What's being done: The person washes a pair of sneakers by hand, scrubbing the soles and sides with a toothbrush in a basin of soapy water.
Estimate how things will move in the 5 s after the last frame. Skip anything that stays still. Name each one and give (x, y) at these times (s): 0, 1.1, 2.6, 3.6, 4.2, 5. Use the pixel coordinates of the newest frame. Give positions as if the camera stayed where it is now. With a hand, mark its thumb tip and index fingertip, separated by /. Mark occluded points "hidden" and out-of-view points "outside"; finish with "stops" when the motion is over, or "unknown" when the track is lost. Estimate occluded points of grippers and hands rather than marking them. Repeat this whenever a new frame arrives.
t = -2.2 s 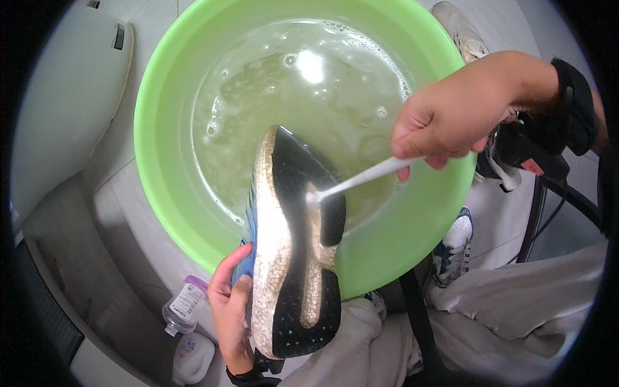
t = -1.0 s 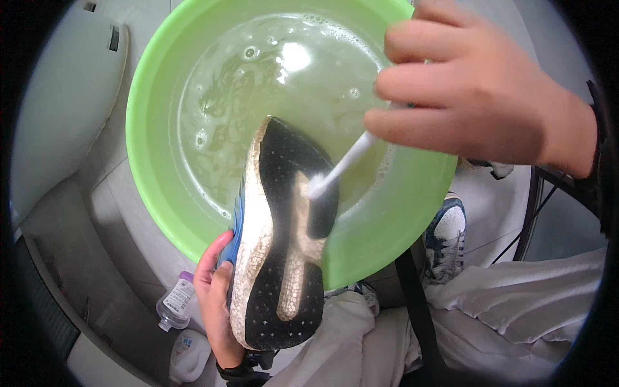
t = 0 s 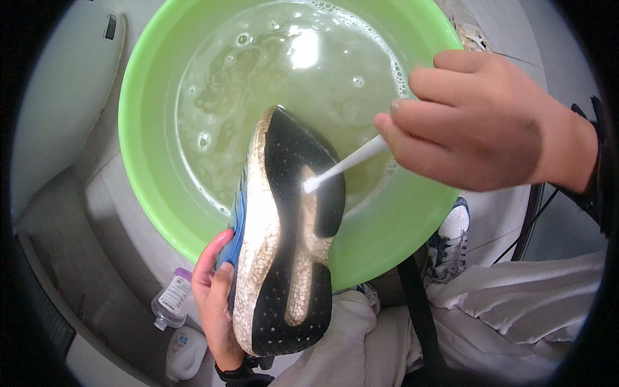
white toothbrush: (366, 152) (382, 186) (386, 166) (425, 137) (397, 154) (343, 126)
right hand: (408, 128)/(393, 115) (450, 197)/(420, 184) (455, 187)/(421, 149) (468, 143)/(451, 173) (458, 148)/(437, 134) (386, 92)/(372, 86)

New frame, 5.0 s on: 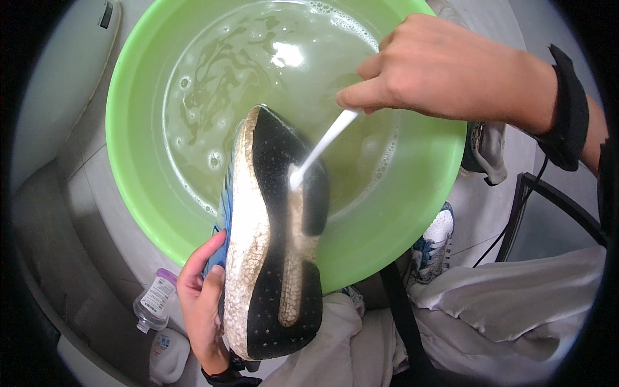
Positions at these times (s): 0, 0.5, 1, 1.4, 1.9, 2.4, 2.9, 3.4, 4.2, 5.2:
blue and beige sneaker: (273, 235) (271, 233) (275, 233) (272, 232) (271, 234) (235, 230) (244, 128) (239, 117) (191, 248) (219, 291)
white toothbrush: (336, 129) (353, 119) (377, 114) (372, 141) (387, 123) (432, 87) (520, 144) (503, 146) (437, 196) (383, 238)
left hand: (221, 266)/(221, 236) (217, 263)/(216, 234) (221, 262)/(220, 233) (217, 260)/(217, 231) (209, 257)/(213, 231) (185, 275)/(161, 237) (249, 162)/(179, 114) (247, 160)/(214, 118) (54, 272)/(79, 191) (120, 304)/(139, 261)
right hand: (382, 98)/(367, 90) (407, 87)/(383, 72) (438, 107)/(424, 87) (422, 136)/(407, 120) (444, 122)/(437, 117) (492, 106)/(478, 93) (527, 187)/(518, 174) (508, 190)/(499, 176) (473, 228)/(475, 201) (445, 226)/(431, 214)

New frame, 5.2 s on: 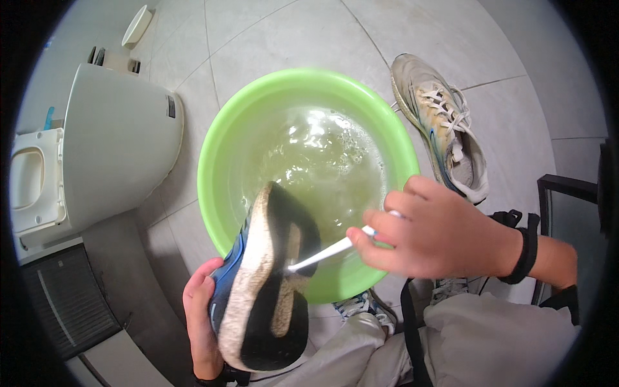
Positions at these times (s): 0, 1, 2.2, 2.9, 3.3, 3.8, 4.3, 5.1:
blue and beige sneaker: (263, 281) (273, 281) (277, 271) (248, 277) (251, 285) (221, 294) (200, 278) (271, 275)
blue and beige sneaker: (441, 126) (441, 126) (441, 126) (441, 126) (441, 126) (441, 126) (441, 126) (471, 121)
white toothbrush: (339, 247) (332, 230) (334, 235) (345, 214) (389, 167) (407, 154) (436, 155) (511, 130)
left hand: (207, 276)/(222, 262) (228, 286)/(240, 273) (229, 284)/(240, 273) (200, 290)/(216, 267) (179, 288)/(196, 268) (150, 300)/(159, 290) (204, 318)/(209, 312) (243, 307)/(237, 293)
right hand: (389, 240)/(372, 232) (368, 221)/(368, 215) (367, 248)/(373, 237) (410, 243)/(383, 200) (429, 226)/(401, 200) (430, 250)/(417, 203) (451, 207)/(449, 181) (491, 175)/(499, 167)

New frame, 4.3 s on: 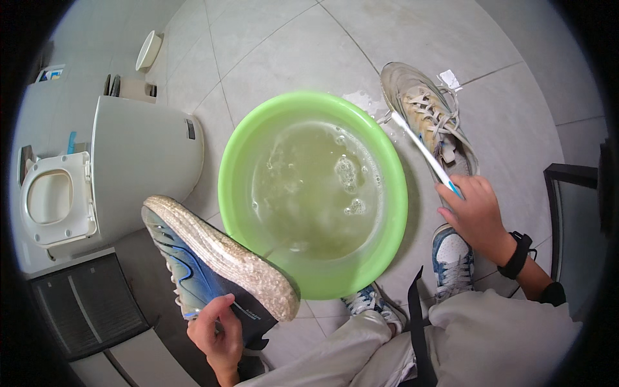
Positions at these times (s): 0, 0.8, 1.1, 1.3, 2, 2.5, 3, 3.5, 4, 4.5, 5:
blue and beige sneaker: (218, 273) (282, 272) (281, 278) (277, 286) (249, 295) (276, 268) (344, 244) (377, 215) (363, 214) (365, 200) (375, 195)
blue and beige sneaker: (428, 124) (460, 119) (462, 118) (447, 117) (433, 114) (404, 65) stops
white toothbrush: (428, 157) (507, 122) (499, 109) (469, 108) (438, 120) (359, 250) (423, 229) (415, 46) (373, 57) (400, 58) (408, 60)
left hand: (220, 307)/(224, 300) (256, 301)/(251, 288) (248, 304)/(240, 288) (229, 302)/(219, 283) (232, 331)/(219, 299) (240, 321)/(235, 302) (290, 312)/(285, 306) (335, 344)/(324, 318) (338, 285)/(298, 243) (348, 239)/(322, 204) (355, 232)/(342, 214)
right hand: (448, 206)/(441, 182) (489, 171)/(497, 163) (486, 165)/(493, 158) (466, 166)/(471, 158) (454, 181)/(446, 157) (439, 255)/(415, 237) (469, 258)/(463, 233) (426, 107)/(410, 95) (391, 103)/(374, 94) (410, 112)/(392, 93) (415, 119)/(405, 88)

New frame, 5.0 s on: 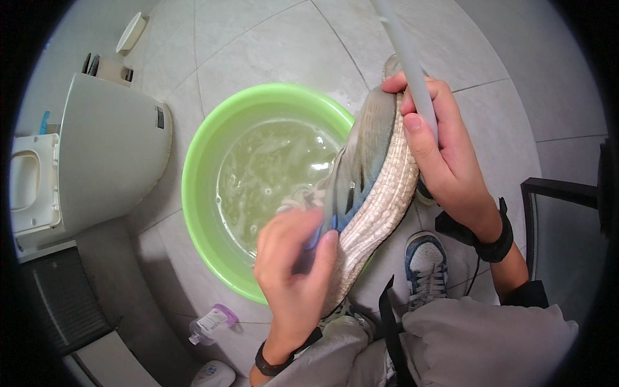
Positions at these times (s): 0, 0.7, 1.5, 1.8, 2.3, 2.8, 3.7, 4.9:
blue and beige sneaker: (356, 198) (356, 198) (355, 201) (354, 200) (355, 199) (354, 201) (337, 214) (343, 240)
white toothbrush: (406, 56) (395, 59) (394, 58) (393, 57) (392, 59) (385, 60) (374, 60) (350, 91)
left hand: (329, 238)/(316, 218) (321, 234)/(312, 222) (316, 238)/(313, 221) (313, 237)/(313, 224) (311, 243)/(308, 222) (322, 243)/(311, 232) (304, 260)/(276, 243) (240, 319)/(192, 306)
right hand: (407, 118)/(398, 86) (408, 125)/(393, 106) (409, 129)/(391, 105) stops

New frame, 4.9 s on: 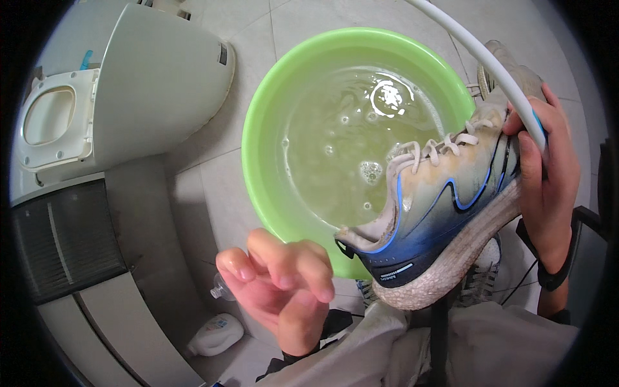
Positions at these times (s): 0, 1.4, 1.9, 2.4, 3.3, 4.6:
blue and beige sneaker: (447, 211) (433, 212) (431, 216) (444, 203) (470, 219) (406, 210)
white toothbrush: (486, 56) (453, 60) (455, 60) (435, 34) (585, 124) (487, 240)
left hand: (318, 290)/(257, 268) (334, 240)/(279, 215) (341, 233)/(289, 210) (396, 205)/(351, 156) (377, 190)/(345, 145) (371, 169)/(344, 134)
right hand: (532, 137)/(518, 114) (510, 127)/(496, 103) (501, 120)/(493, 100) (518, 123)/(504, 93) (573, 226)/(560, 202) (520, 285)/(503, 258)

